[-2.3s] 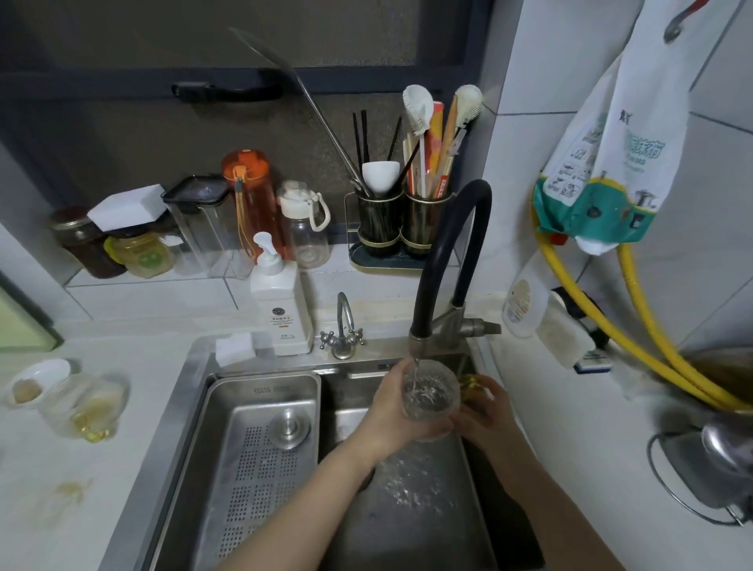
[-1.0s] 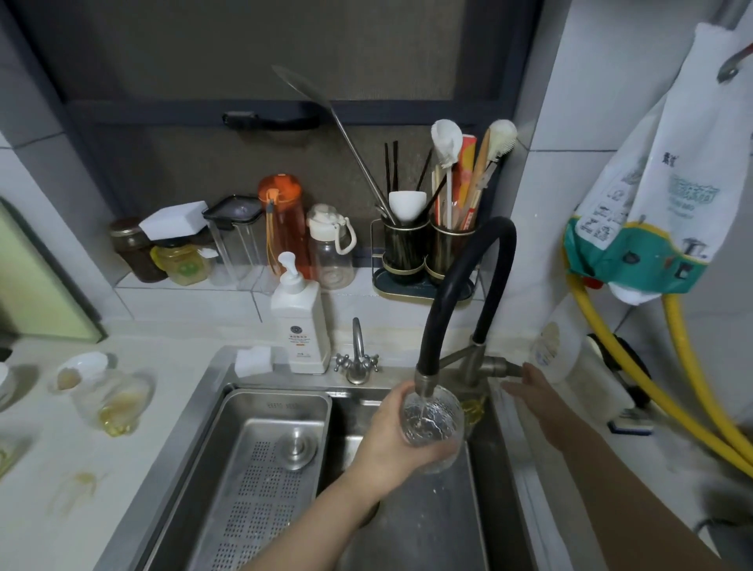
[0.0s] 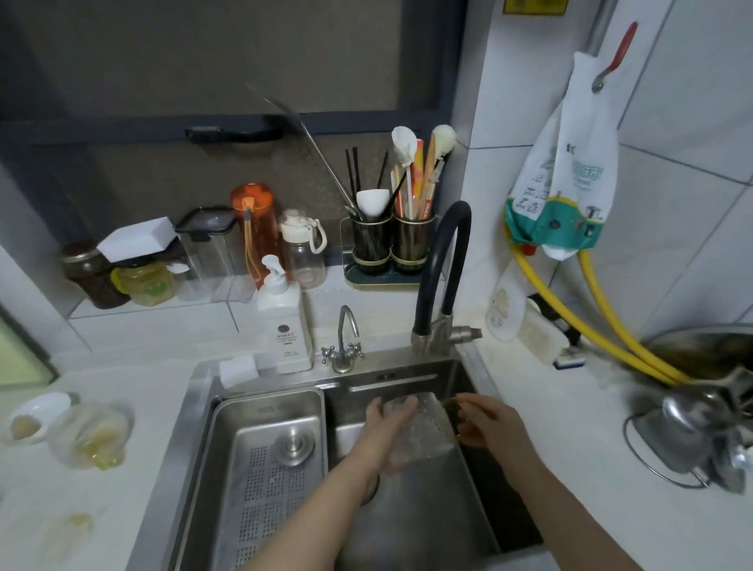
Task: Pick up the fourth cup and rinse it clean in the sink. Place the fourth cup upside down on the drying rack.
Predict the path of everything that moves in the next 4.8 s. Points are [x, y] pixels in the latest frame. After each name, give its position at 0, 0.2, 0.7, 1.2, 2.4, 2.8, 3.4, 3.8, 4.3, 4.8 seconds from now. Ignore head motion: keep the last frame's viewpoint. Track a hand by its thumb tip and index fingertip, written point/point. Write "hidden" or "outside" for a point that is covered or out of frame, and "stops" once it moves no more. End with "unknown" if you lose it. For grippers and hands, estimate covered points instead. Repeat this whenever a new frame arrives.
textured glass cup with amber handle: [419, 429] [417, 436] [402, 456] [401, 446] [344, 510] outside outside outside outside outside
left hand: [415, 396]/[384, 393] [417, 411]/[382, 390] [394, 433]/[382, 407] [393, 416]/[390, 424] outside/[305, 493] outside unknown
right hand: [464, 405]/[454, 398] [461, 418]/[452, 409] [445, 440]/[431, 441] [447, 422]/[432, 435] [403, 506]/[395, 487] outside unknown

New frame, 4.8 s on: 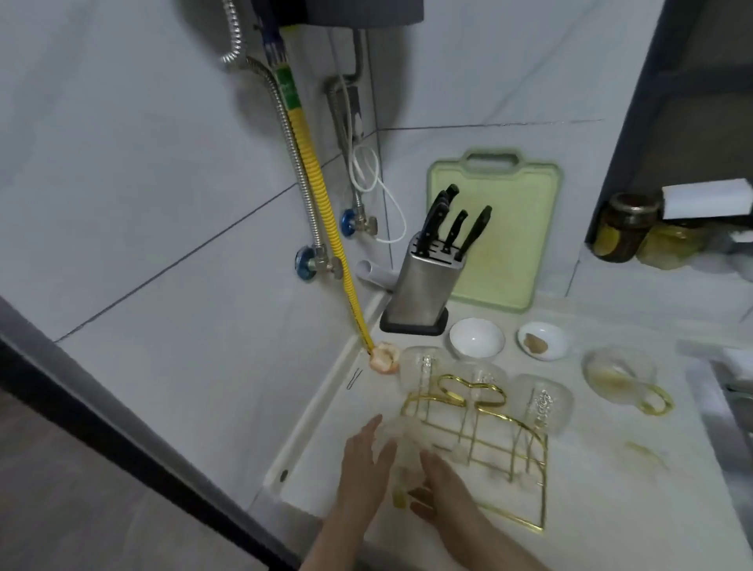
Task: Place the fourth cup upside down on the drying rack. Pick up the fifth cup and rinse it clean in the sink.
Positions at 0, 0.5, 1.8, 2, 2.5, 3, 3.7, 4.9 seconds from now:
textured glass cup with amber handle: [402, 450] [407, 442] [415, 420] [415, 420] hidden hidden hidden hidden
textured glass cup with amber handle: [620, 376] [620, 376] [618, 371] [642, 372] outside outside outside outside
left hand: [393, 438]/[380, 416] [411, 430]/[407, 396] [634, 370]/[598, 353] [662, 389]/[623, 355] outside outside outside outside
right hand: [420, 448]/[408, 452] [443, 487]/[441, 492] [657, 396]/[655, 400] [687, 402]/[685, 404] outside outside outside outside

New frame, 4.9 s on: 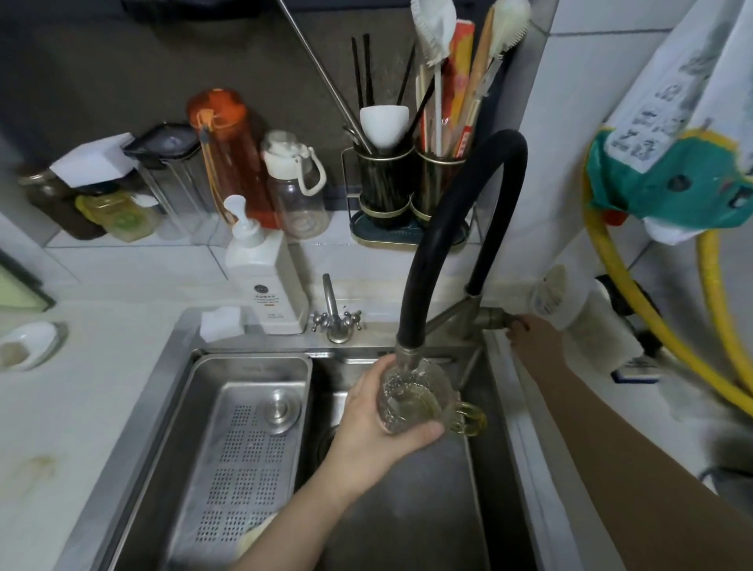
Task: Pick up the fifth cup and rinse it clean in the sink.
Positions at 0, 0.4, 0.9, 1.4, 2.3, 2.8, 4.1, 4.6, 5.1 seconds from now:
textured glass cup with amber handle: [415, 397] [409, 400] [390, 400] [403, 419] [387, 428] [383, 406] [375, 417] [382, 413] [370, 396]
left hand: [449, 434]/[409, 357] [440, 435]/[400, 358] [412, 426]/[382, 351] [403, 450]/[394, 384] [398, 406]/[387, 396] [397, 394]/[381, 365] [377, 370]/[368, 380] [397, 368]/[399, 378] [375, 375]/[356, 353]
right hand: [516, 326]/[507, 331] [517, 328]/[510, 335] [401, 434]/[411, 377] [416, 460]/[434, 404] [388, 450]/[406, 403] [396, 406]/[408, 388] [385, 401]/[389, 388] [382, 418]/[389, 386] [387, 402]/[373, 399]

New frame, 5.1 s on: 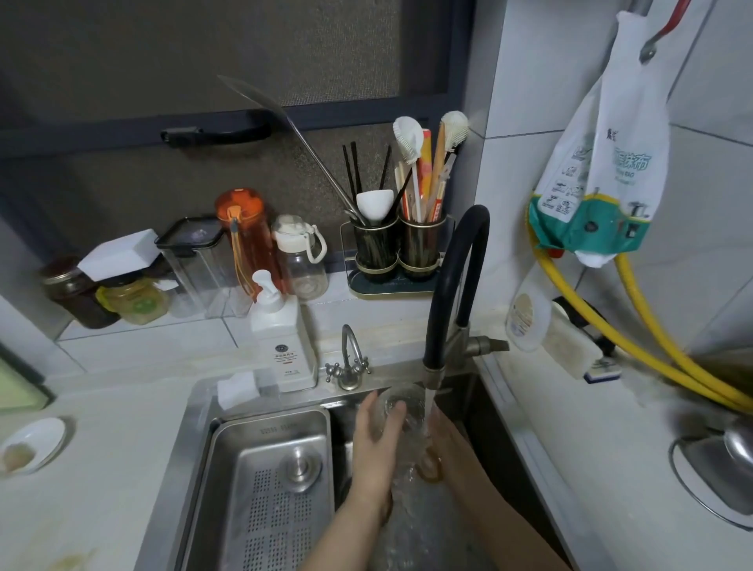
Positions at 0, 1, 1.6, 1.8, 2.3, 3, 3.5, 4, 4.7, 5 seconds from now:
textured glass cup with amber handle: [404, 419] [406, 419] [414, 425] [413, 420] [411, 422] [409, 426] [407, 417] [415, 426] stops
left hand: [407, 399]/[382, 387] [415, 407]/[398, 395] [401, 404]/[385, 386] [405, 406]/[393, 389] [398, 398]/[405, 398] [388, 388]/[400, 404] [413, 395]/[390, 380] [413, 391]/[417, 402] [402, 396]/[415, 407] [393, 394]/[405, 407]
right hand: [419, 422]/[406, 421] [413, 413]/[401, 415] [395, 435]/[380, 435] [403, 422]/[388, 426] [400, 416]/[379, 417] [398, 439]/[394, 455] [410, 394]/[397, 410] [413, 424]/[399, 424] [422, 416]/[409, 424] [395, 433]/[384, 438]

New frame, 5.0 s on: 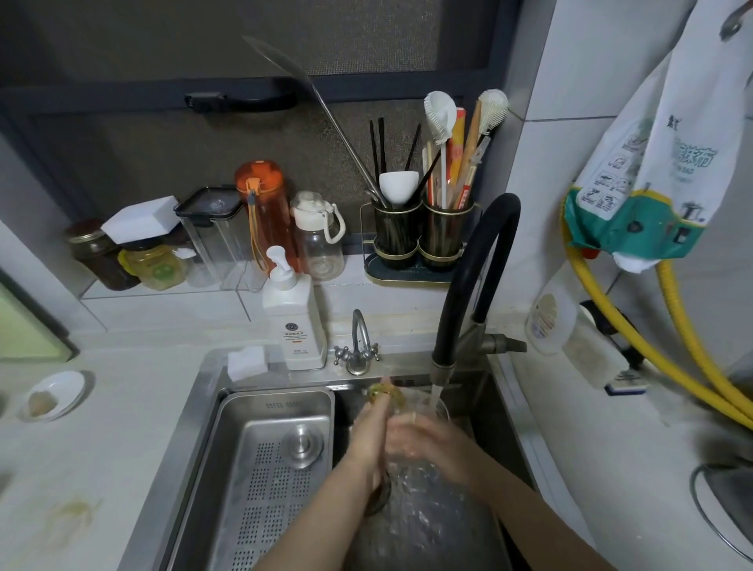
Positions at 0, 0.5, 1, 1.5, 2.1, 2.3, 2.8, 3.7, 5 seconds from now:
textured glass cup with amber handle: [414, 421] [424, 428] [420, 422] [416, 430] [419, 428] [419, 423] [431, 427] [444, 415] [437, 461]
left hand: [399, 386]/[410, 399] [404, 394]/[415, 399] [394, 388]/[418, 410] [395, 393]/[414, 418] [430, 427]/[404, 385] [411, 387]/[407, 387] [422, 395]/[416, 388] [413, 428]/[409, 436] [398, 452]/[395, 454]
right hand: [397, 426]/[385, 429] [397, 417]/[390, 424] [397, 424]/[387, 409] [390, 434]/[396, 433] [434, 400]/[416, 410] [418, 421]/[403, 422] [432, 420]/[427, 431] [479, 384]/[469, 374] [428, 477]/[449, 442]

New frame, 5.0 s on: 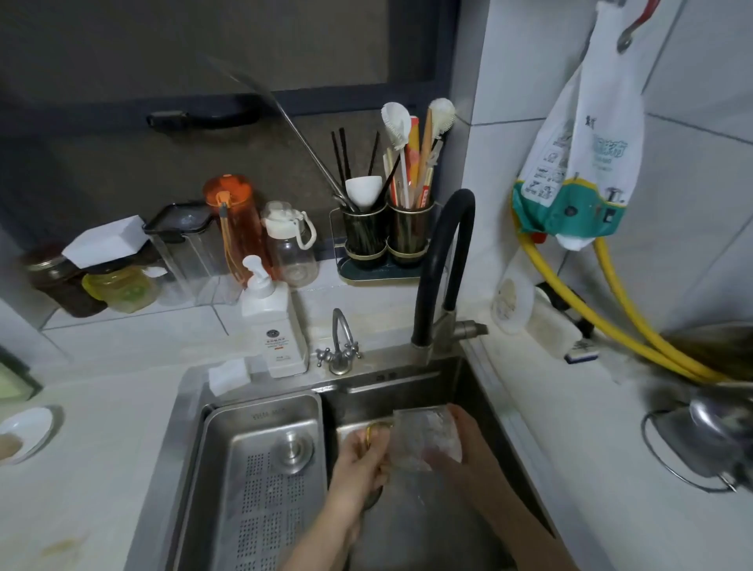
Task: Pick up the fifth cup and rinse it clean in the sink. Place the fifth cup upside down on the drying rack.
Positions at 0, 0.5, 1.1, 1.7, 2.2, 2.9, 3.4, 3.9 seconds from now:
textured glass cup with amber handle: [425, 437] [411, 481] [401, 485] [405, 521] outside outside outside outside
left hand: [388, 435]/[386, 438] [392, 464]/[392, 443] [374, 463]/[397, 490] [367, 504]/[402, 535] outside outside outside outside
right hand: [419, 452]/[434, 418] [401, 484]/[421, 449] [398, 480]/[413, 448] [396, 509]/[399, 483] outside/[213, 542] outside outside outside

